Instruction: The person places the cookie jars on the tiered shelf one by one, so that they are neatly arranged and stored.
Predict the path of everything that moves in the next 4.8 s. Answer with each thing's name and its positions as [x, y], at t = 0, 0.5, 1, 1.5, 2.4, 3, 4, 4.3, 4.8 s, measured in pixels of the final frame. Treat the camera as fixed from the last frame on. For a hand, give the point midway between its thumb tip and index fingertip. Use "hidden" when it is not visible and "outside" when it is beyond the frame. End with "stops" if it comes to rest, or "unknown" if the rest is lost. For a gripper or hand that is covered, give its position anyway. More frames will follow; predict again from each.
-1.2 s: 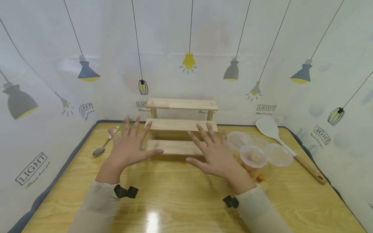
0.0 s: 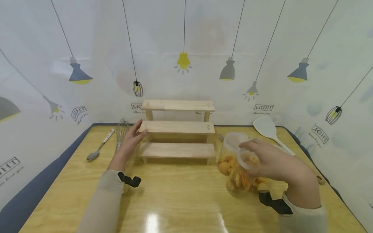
tall clear cookie jar: [242, 170] [242, 170] [236, 157] [220, 134] [174, 94] [162, 92] [164, 90] stops
right hand: [238, 157] [237, 158] [234, 144] [221, 125] [171, 83] [161, 80] [166, 90] [172, 85] [193, 93]

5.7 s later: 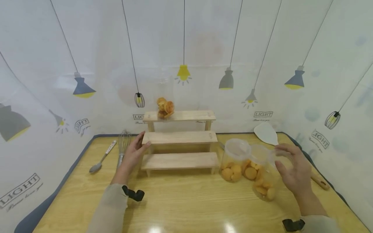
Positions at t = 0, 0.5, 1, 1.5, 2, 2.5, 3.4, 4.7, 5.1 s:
tall clear cookie jar: [274, 176] [274, 175] [275, 174] [276, 173] [282, 167] [280, 148] [220, 104] [195, 101] [195, 100]
right hand: [273, 151] [272, 162] [272, 168] [273, 165] [282, 156] [279, 138] [219, 97] [196, 90] [196, 92]

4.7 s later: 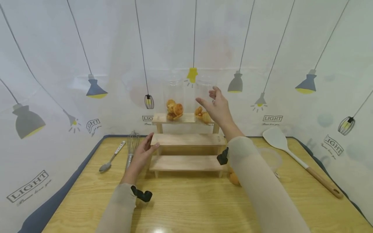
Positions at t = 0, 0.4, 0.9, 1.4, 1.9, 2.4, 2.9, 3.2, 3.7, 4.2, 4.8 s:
medium clear cookie jar: [235, 176] [235, 176] [235, 176] [235, 176] [235, 176] [235, 176] [235, 176] [235, 176] [246, 165] stops
right hand: [205, 93] [205, 94] [206, 98] [212, 99] [224, 112] [228, 136] [231, 144] [236, 147] [241, 150] [241, 150] [241, 146]

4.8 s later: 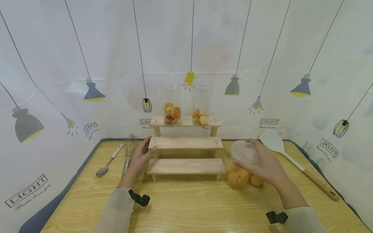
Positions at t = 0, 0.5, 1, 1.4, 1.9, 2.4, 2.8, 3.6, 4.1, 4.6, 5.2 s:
medium clear cookie jar: [241, 164] [232, 147] [199, 139] [180, 135] [175, 133] stops
right hand: [238, 148] [231, 133] [200, 126] [181, 123] [175, 125] [173, 130] [174, 135] [177, 134] [182, 132] [201, 136] [258, 151]

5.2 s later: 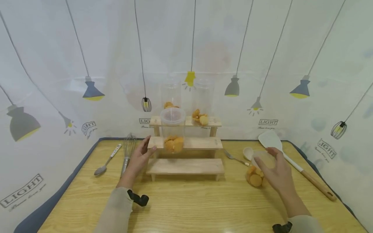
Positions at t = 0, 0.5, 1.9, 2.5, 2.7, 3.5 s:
short clear cookie jar: [259, 170] [259, 168] [242, 147] [210, 139] [209, 138] [206, 134]
right hand: [258, 151] [256, 162] [236, 140] [208, 134] stops

